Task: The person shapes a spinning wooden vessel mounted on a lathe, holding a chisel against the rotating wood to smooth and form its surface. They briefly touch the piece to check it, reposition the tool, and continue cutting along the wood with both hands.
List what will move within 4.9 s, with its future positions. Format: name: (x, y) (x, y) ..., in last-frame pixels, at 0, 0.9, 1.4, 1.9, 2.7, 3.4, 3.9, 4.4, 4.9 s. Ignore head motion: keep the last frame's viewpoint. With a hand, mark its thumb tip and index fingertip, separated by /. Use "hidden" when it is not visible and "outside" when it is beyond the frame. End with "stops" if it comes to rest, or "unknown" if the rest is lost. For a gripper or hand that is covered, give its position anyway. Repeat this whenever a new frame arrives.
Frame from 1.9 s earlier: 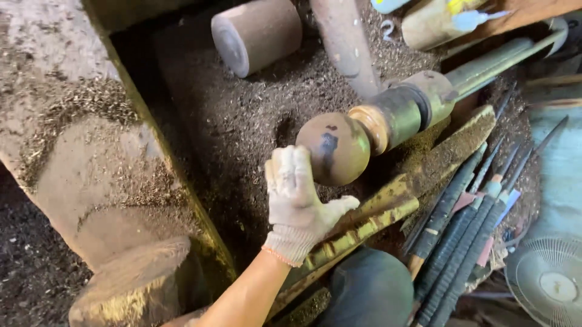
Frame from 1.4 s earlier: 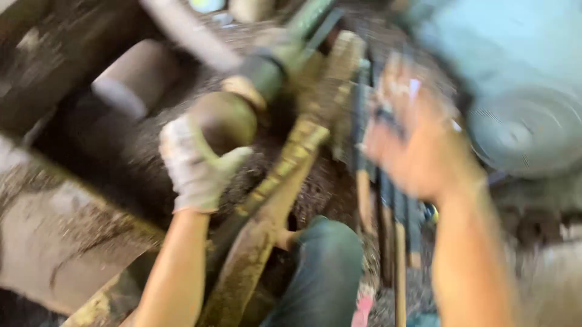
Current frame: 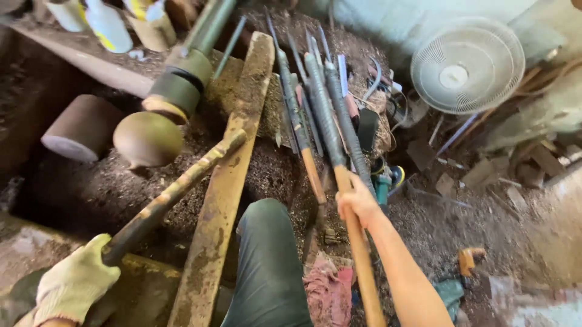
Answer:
long chisel with tape-wrapped wooden handle: (320, 91) (316, 189) (299, 215) (288, 233) (253, 226) (262, 234) (282, 237) (262, 229) (236, 217)
wooden tool-rest bar with holes and notches: (114, 250) (115, 227) (102, 223) (94, 229) (108, 231) stops
left hand: (109, 273)/(103, 238) (144, 215)/(135, 202) (134, 202)/(123, 191) (154, 168)/(160, 145) (158, 173)/(155, 162) (157, 168)/(157, 157) stops
right hand: (344, 205)/(346, 175) (337, 220)/(315, 197) unknown

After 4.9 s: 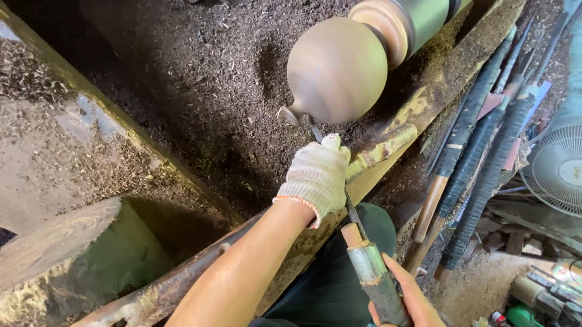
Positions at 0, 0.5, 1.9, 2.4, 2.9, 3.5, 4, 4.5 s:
long chisel with tape-wrapped wooden handle: (366, 262) (365, 260) hidden hidden hidden (359, 261) (354, 261) (361, 251)
left hand: (337, 188)/(339, 166) (337, 190)/(340, 169) (342, 196)/(338, 176) stops
right hand: (375, 314)/(384, 255) (371, 302)/(382, 251) unknown

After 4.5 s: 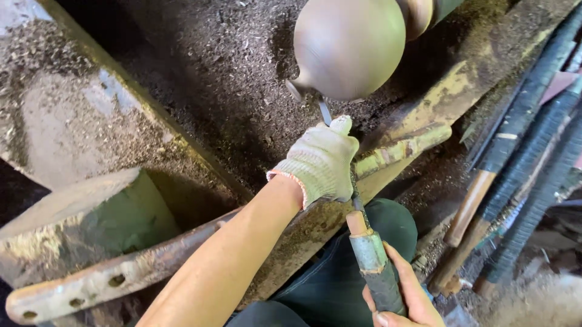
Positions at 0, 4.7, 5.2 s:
long chisel with tape-wrapped wooden handle: (368, 252) hidden (384, 261)
left hand: (341, 185)/(340, 164) (326, 182)/(323, 158) (310, 228)/(300, 183)

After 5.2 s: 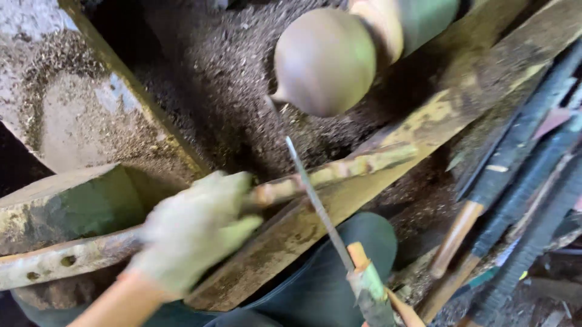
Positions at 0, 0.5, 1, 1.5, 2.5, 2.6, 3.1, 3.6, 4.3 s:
long chisel with tape-wrapped wooden handle: (367, 286) (371, 288) (377, 290) (365, 272) (378, 271) (375, 271) (367, 271) (386, 264) (384, 265)
wooden tool-rest bar with holes and notches: (200, 216) (267, 224) (272, 224) (263, 230) stops
left hand: (262, 222)/(256, 179) (321, 224)/(305, 185) (353, 188)/(374, 156) (344, 195)/(343, 174) (350, 193)/(348, 178) (350, 194)/(349, 177) (348, 193)/(347, 175) (357, 198)/(347, 174) (360, 199)/(352, 175)

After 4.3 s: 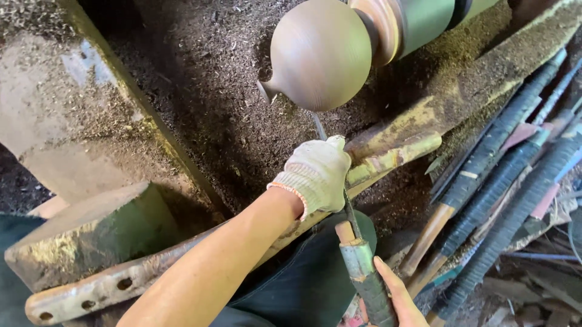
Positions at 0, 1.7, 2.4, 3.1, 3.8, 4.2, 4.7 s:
long chisel with tape-wrapped wooden handle: (357, 259) (428, 262) (407, 230) (397, 228) (385, 232) (419, 241) (447, 196)
wooden tool-rest bar with holes and notches: (241, 229) (224, 208) (233, 228) (233, 228) (233, 228) (250, 219) (290, 203)
left hand: (337, 199)/(330, 175) (343, 181)/(323, 118) (373, 186)/(360, 169) (370, 181)/(363, 164) (373, 182)/(373, 162) (370, 166)/(377, 148) (390, 158)/(375, 141)
right hand: (368, 309)/(377, 261) (437, 301)/(441, 259) (434, 281)/(410, 216) (421, 283)/(403, 222) (397, 287)/(392, 229) (439, 300)/(425, 233) (496, 248)/(445, 185)

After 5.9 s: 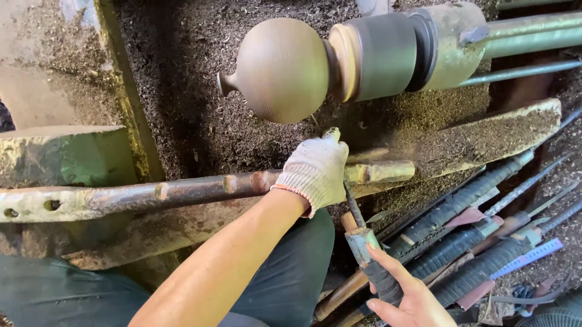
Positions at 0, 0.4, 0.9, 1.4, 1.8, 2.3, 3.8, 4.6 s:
long chisel with tape-wrapped wooden handle: (362, 245) (358, 246) (403, 228) (410, 228) (404, 234) (396, 235) (387, 277) (355, 264)
left hand: (334, 185)/(334, 165) (334, 189)/(338, 164) (345, 160)/(349, 146) (350, 171)/(346, 151) (350, 169)/(350, 151) (352, 174)/(354, 147) (355, 161)/(361, 138) (339, 174)/(344, 154)
right hand: (371, 308)/(367, 250) (361, 306)/(364, 252) (435, 291)/(415, 222) (449, 283)/(424, 234) (430, 290)/(416, 238) (413, 287)/(399, 235) (397, 315)/(401, 279) (368, 263)/(354, 282)

